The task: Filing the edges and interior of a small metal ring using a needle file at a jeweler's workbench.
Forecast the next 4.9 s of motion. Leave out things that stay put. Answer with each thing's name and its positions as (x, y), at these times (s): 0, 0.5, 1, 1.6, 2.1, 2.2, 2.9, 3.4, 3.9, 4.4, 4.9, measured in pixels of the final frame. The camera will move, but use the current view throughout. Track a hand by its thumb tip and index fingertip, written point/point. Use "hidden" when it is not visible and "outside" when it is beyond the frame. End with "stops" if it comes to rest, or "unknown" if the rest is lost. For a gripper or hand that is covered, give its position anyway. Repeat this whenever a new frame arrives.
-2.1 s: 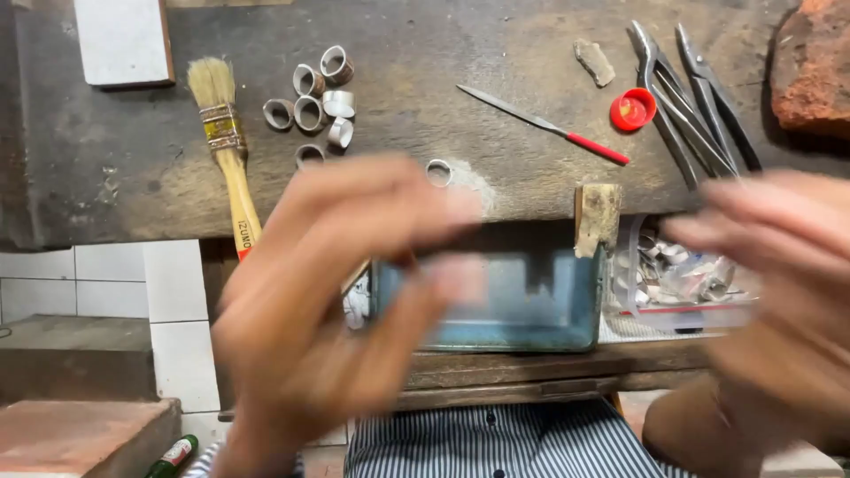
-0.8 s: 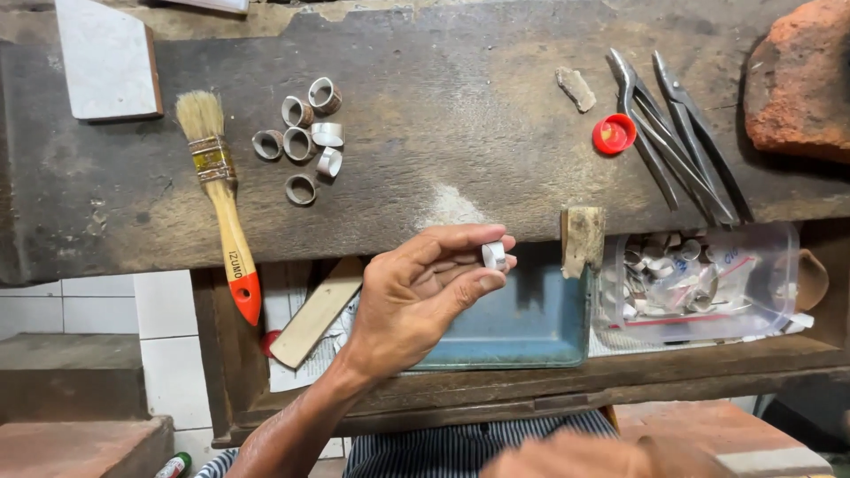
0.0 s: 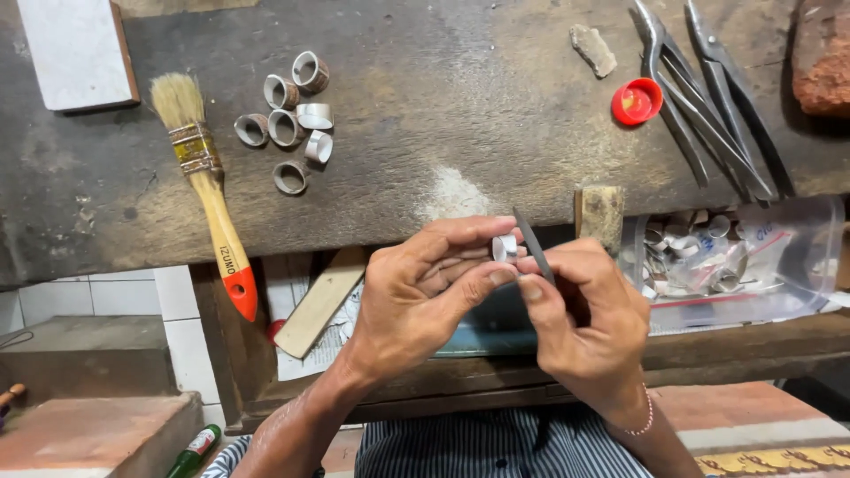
small silver ring: (505, 248) (513, 264) (513, 272) (513, 272) (470, 226) (476, 218) (472, 213) (476, 213) stops
red-handled needle file: (534, 248) (560, 241) (553, 243) (548, 245) (505, 222) (502, 223) (516, 220) (486, 199) (500, 213) (489, 181) (497, 212)
left hand: (504, 277)/(506, 227) (501, 280)/(498, 261) (515, 299)/(514, 255) (512, 297)/(516, 259) (458, 229)/(472, 204) (462, 225)/(473, 197) (475, 224)/(465, 204) (481, 223)/(464, 201) (485, 214)/(468, 191) (484, 218)/(471, 202) (478, 223)/(464, 201)
right hand: (533, 279)/(536, 264) (535, 267)/(541, 259) (532, 265)/(534, 255) (531, 268)/(533, 255) (538, 270)/(531, 236) (536, 271)/(527, 239) (544, 285)/(536, 241) (531, 266)/(510, 231) (537, 271)/(515, 233) (528, 258)/(505, 217) (533, 272)/(509, 232)

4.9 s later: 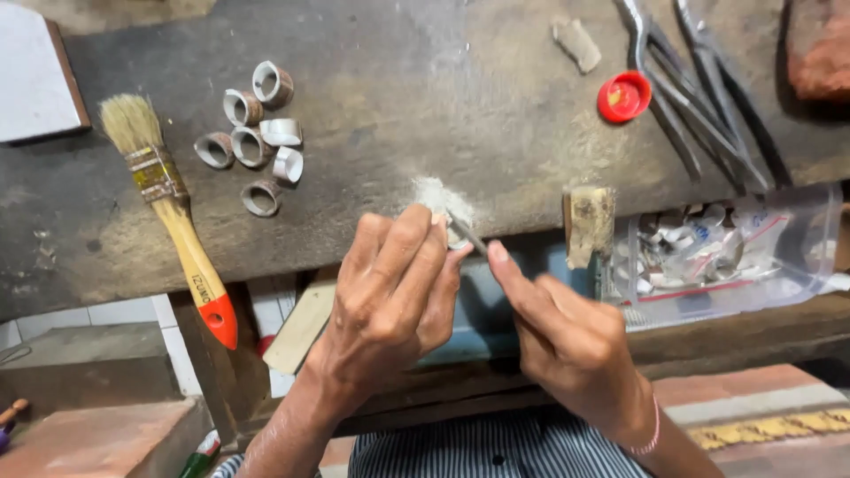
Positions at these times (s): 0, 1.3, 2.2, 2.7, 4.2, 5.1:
red-handled needle file: (473, 239) (460, 215) (461, 211) (465, 198) (473, 228) (462, 213)
right hand: (518, 287)/(491, 249) (511, 277)/(484, 238) (509, 273)/(485, 237) (508, 265)/(491, 222) (509, 284)/(497, 247) (512, 273)/(491, 237)

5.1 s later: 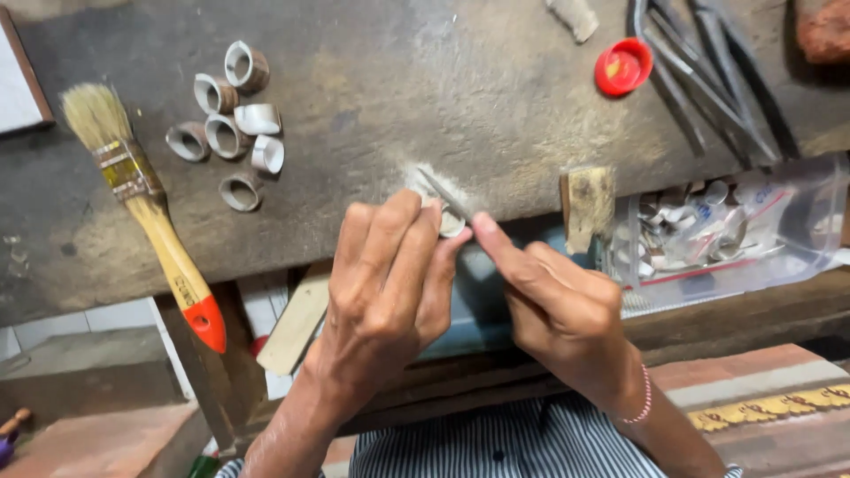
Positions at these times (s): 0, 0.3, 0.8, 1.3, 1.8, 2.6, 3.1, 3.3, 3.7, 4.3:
red-handled needle file: (454, 203) (458, 206) (460, 217) (453, 204) (464, 221) (455, 202) (463, 189) (473, 224) (459, 204) (481, 222)
right hand: (508, 264)/(486, 228) (508, 269)/(484, 232) (510, 275)/(492, 235) (507, 267)/(484, 228) (508, 276)/(488, 237) (504, 264)/(484, 226) (505, 263)/(492, 216) (523, 281)/(503, 241) (508, 268)/(490, 228) (525, 284)/(510, 242)

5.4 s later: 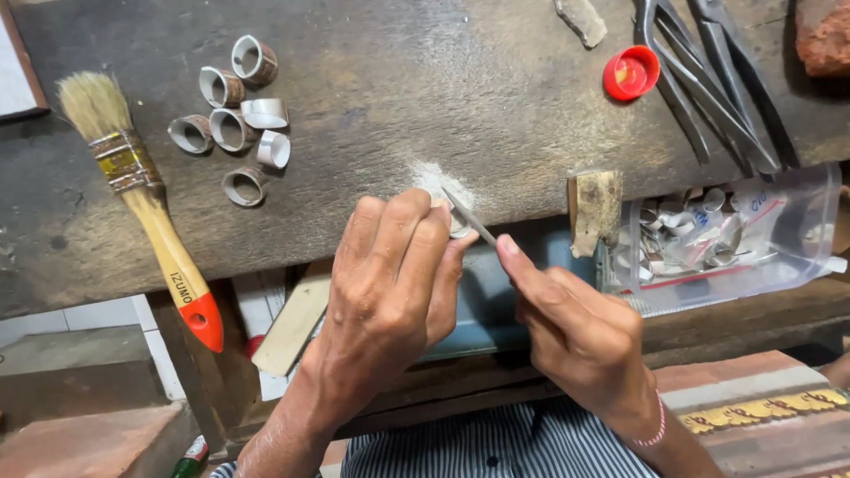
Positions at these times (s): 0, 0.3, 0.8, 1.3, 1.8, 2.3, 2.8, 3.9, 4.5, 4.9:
red-handled needle file: (478, 226) (466, 197) (473, 201) (503, 213) (499, 211) (494, 212) (491, 217) (484, 227) (456, 187) (464, 195)
left hand: (463, 230)/(447, 210) (465, 231)/(449, 214) (464, 230)/(448, 210) (458, 233)/(443, 211) (455, 239)/(446, 206) (459, 232)/(449, 192) (472, 234)/(455, 210) stops
right hand: (520, 280)/(504, 239) (508, 267)/(496, 224) (517, 266)/(503, 224) (529, 270)/(525, 224) (528, 273)/(527, 231) (518, 280)/(518, 238) (520, 285)/(517, 240) (535, 282)/(513, 243) (523, 257)/(490, 214) (522, 259)/(490, 217)

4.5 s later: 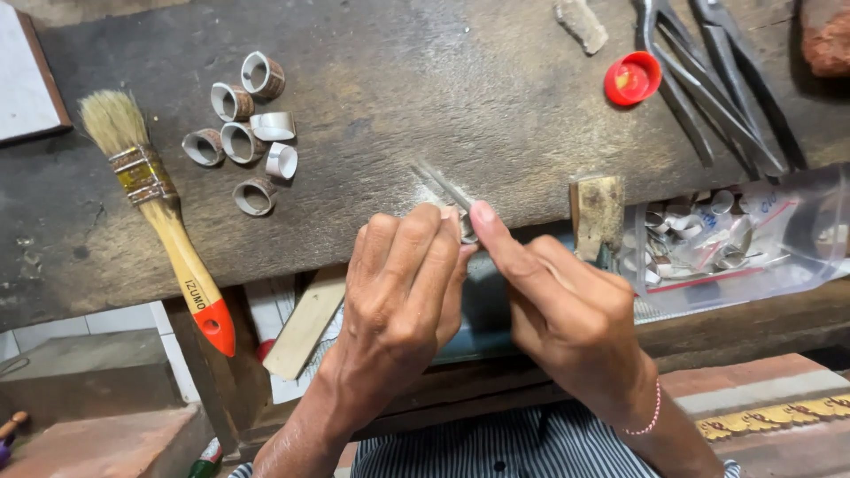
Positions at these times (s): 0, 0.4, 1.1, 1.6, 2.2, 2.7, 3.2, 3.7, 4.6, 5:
red-handled needle file: (457, 195) (464, 202) (487, 237) (482, 229) (465, 192) (474, 201) (487, 228) (478, 217) (474, 202) (479, 211)
right hand: (523, 263)/(489, 221) (522, 264)/(490, 224) (530, 298)/(515, 253) (526, 290)/(509, 245) (514, 256)/(496, 212) (523, 271)/(510, 224) (529, 291)/(515, 248) (523, 285)/(506, 237) (519, 265)/(502, 220) (521, 268)/(502, 230)

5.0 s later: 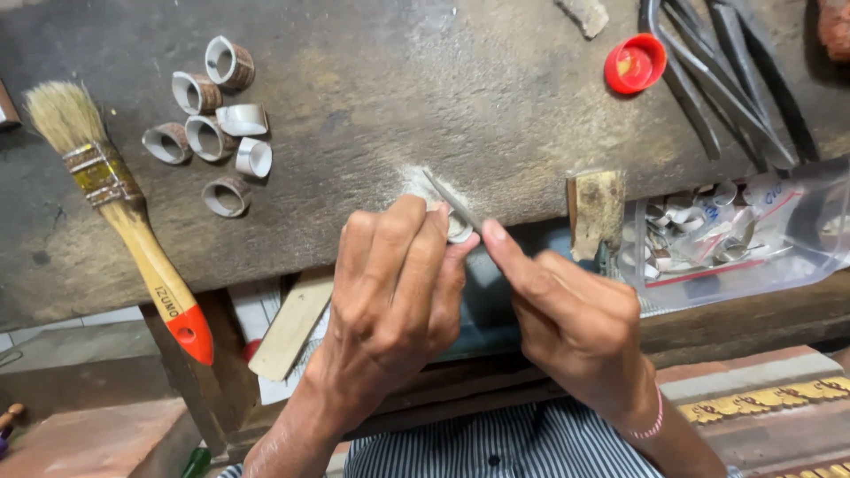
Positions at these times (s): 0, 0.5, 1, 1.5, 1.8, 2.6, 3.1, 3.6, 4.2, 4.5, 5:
red-handled needle file: (465, 212) (467, 223) (461, 201) (466, 216) (471, 221) (457, 205) (472, 225) (454, 210) (449, 201) stops

